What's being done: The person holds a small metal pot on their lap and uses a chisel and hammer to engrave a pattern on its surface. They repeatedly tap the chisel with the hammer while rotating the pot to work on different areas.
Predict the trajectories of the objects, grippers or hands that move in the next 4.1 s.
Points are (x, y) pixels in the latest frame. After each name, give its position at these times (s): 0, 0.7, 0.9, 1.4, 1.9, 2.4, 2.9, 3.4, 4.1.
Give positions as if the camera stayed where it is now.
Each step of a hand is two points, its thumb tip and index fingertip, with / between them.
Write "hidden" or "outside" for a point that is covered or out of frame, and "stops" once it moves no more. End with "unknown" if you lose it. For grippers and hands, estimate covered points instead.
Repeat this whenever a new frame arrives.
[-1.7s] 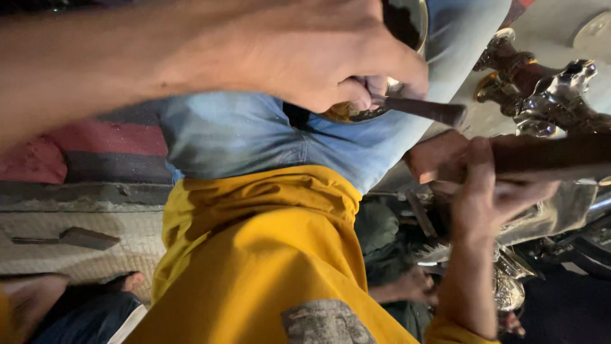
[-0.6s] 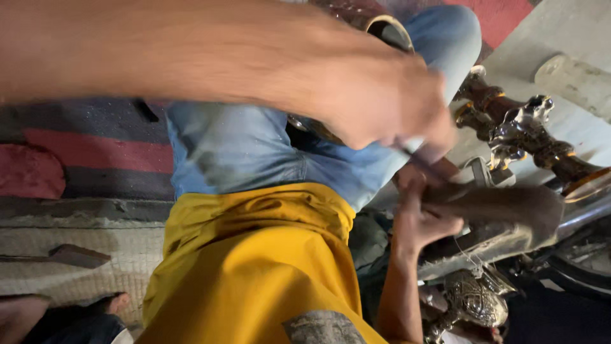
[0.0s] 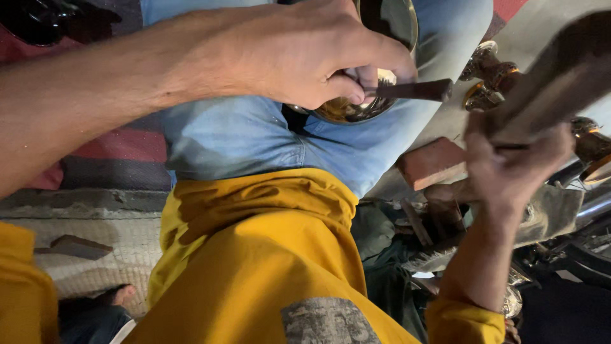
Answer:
dark metal engraving chisel: (406, 91) (379, 84) (360, 75) (359, 62) (391, 63) (411, 113) (387, 153) (414, 119) (386, 124)
wooden mallet stick: (546, 84) (474, 58) (475, 33) (483, 39) (601, 28) (488, 106) (490, 210) (507, 198) (519, 141)
left hand: (369, 104)/(407, 79) (355, 103)/(385, 71) (349, 102)/(361, 70) (351, 105)/(362, 66) (368, 95)/(390, 58) (373, 122)/(411, 102) (373, 134)/(410, 146) (371, 123)/(414, 110) (352, 125)/(393, 110)
right hand: (482, 115)/(492, 110) (505, 93)/(531, 67) (500, 87)/(523, 57) (496, 88)/(517, 63) (518, 84)/(537, 75) (490, 123)/(506, 123) (427, 170)/(443, 177) (432, 167)/(444, 168) (463, 144)/(462, 167)

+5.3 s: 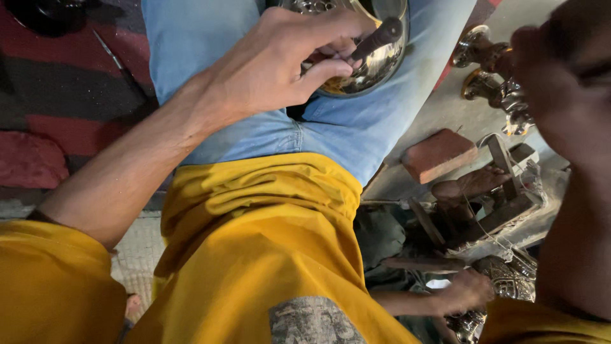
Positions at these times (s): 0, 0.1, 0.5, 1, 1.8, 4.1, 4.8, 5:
dark metal engraving chisel: (372, 43) (374, 45) (392, 81) (377, 121) (402, 55) hidden outside outside
wooden mallet stick: (582, 33) (574, 40) (544, 82) (420, 155) (496, 117) (519, 63) (556, 3) outside
left hand: (347, 69)/(371, 29) (353, 71)/(370, 35) (358, 86)/(392, 69) (348, 101)/(381, 117) (367, 74)/(409, 47) unknown
right hand: (507, 60)/(519, 35) (496, 74)/(513, 60) (468, 112)/(473, 129) (411, 131)/(421, 140) (401, 129)/(406, 133) (469, 112)/(494, 109) (502, 35)/(497, 40) (505, 22)/(501, 27)

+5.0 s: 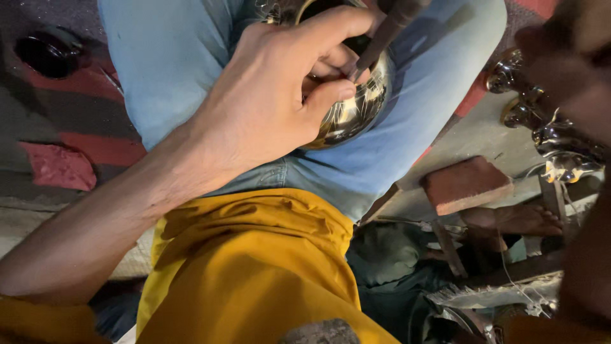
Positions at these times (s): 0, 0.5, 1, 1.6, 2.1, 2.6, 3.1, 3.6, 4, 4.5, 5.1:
dark metal engraving chisel: (380, 40) (383, 39) (378, 49) (406, 67) (414, 130) (390, 169) (400, 54) (405, 76) (378, 62) (348, 68) (409, 109)
wooden mallet stick: (584, 24) (582, 17) (480, 20) (595, 36) (538, 149) (473, 212) (553, 106) (526, 58) (469, 29) (599, 22) (595, 83)
left hand: (351, 84)/(374, 16) (354, 85)/(378, 31) (350, 89)/(374, 42) (368, 99)/(397, 58) (363, 127)/(410, 113) (393, 131)/(439, 129) (365, 92)/(395, 46) (363, 103)/(401, 66) (355, 98)/(377, 51) (340, 111)/(338, 73) (365, 123)/(399, 98)
right hand: (505, 74)/(501, 78) (496, 59)/(489, 60) (495, 54)/(485, 54) (506, 75)/(517, 68) (460, 132)/(473, 143) (417, 175)/(423, 179) (448, 121)/(458, 119) (479, 97)/(490, 85) (504, 89)/(515, 77) (506, 87)/(517, 83) (498, 123)/(512, 130)

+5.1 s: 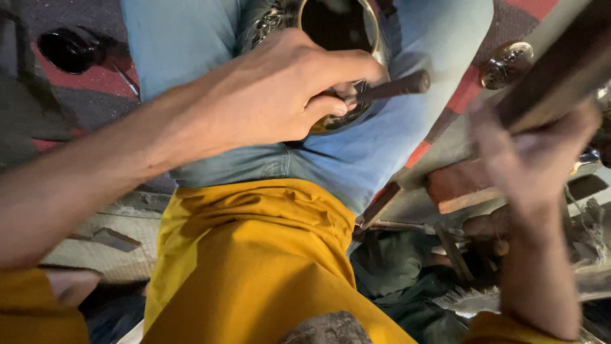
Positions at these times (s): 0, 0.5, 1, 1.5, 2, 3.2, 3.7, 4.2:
dark metal engraving chisel: (390, 90) (383, 142) (405, 146) (367, 62) (367, 60) (340, 71) (367, 113) (362, 152)
wooden mallet stick: (559, 67) (447, 179) (456, 192) (537, 66) (480, 32) (473, 33) (549, 113) (442, 192)
left hand: (351, 105)/(381, 80) (359, 126)/(400, 122) (373, 112)/(412, 110) (335, 91)/(360, 49) (333, 89)/(354, 49) (321, 100)/(330, 62) (328, 122)/(360, 101) (340, 127)/(383, 128)
right hand: (476, 109)/(489, 115) (410, 167)/(418, 175) (402, 168)/(406, 178) (461, 120)/(470, 109) (500, 87)/(505, 82) (511, 85)/(530, 74) (460, 133)/(489, 129) (396, 171)/(418, 170)

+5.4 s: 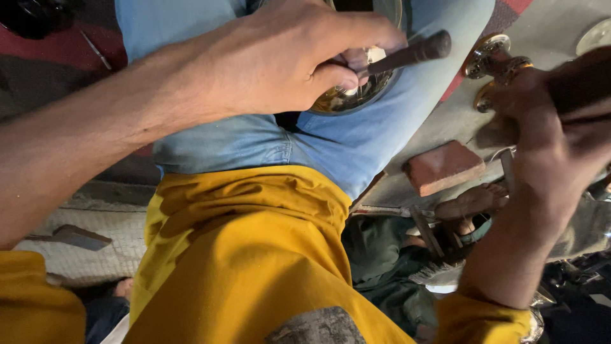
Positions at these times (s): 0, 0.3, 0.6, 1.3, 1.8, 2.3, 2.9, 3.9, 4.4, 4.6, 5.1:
dark metal engraving chisel: (403, 57) (393, 60) (356, 56) (375, 90) (381, 133) (363, 155) (365, 48) (308, 60) (334, 81) (350, 90) (331, 80)
wooden mallet stick: (578, 88) (507, 59) (531, 44) (558, 74) (495, 163) (446, 227) (535, 131) (548, 53) (560, 82) (511, 94) (500, 78)
left hand: (356, 80)/(397, 44) (359, 86)/(383, 54) (333, 91)/(343, 54) (340, 109)/(368, 78) (347, 122)/(381, 120) (334, 124)/(362, 143) (335, 80)/(361, 31) (314, 93)/(305, 64) (317, 100)/(326, 72) (324, 107)/(340, 78) (313, 99)/(326, 70)
right hand: (496, 101)/(518, 82) (487, 78)/(504, 77) (505, 69)/(505, 62) (500, 112)/(500, 118) (424, 150)/(438, 155) (394, 165)/(405, 174) (451, 127)/(490, 112) (499, 93)/(509, 103) (486, 113)/(513, 113) (485, 117)/(516, 114) (493, 135)/(522, 131)

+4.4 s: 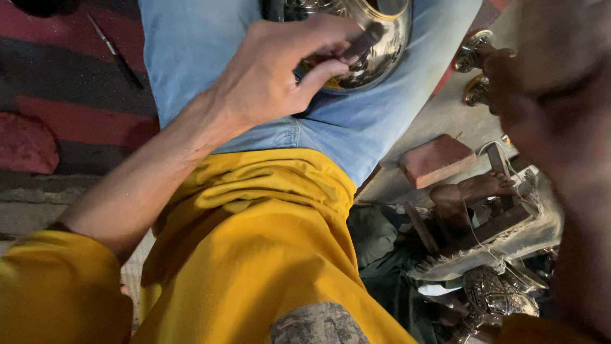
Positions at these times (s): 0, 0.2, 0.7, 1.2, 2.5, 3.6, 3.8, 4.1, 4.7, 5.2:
dark metal engraving chisel: (361, 45) (375, 54) (358, 44) (349, 52) outside outside outside outside (436, 23) outside
wooden mallet stick: (563, 43) (522, 54) (507, 46) (579, 45) outside outside outside outside (499, 86) outside
left hand: (342, 66)/(356, 33) (348, 74)/(368, 41) (338, 66)/(355, 32) (334, 74)/(344, 42) outside outside outside outside (385, 13)/(439, 3) outside
right hand: (495, 78)/(521, 76) (498, 79)/(528, 71) (502, 100)/(529, 94) (501, 62)/(523, 58) outside outside outside outside (447, 83)/(464, 85) outside

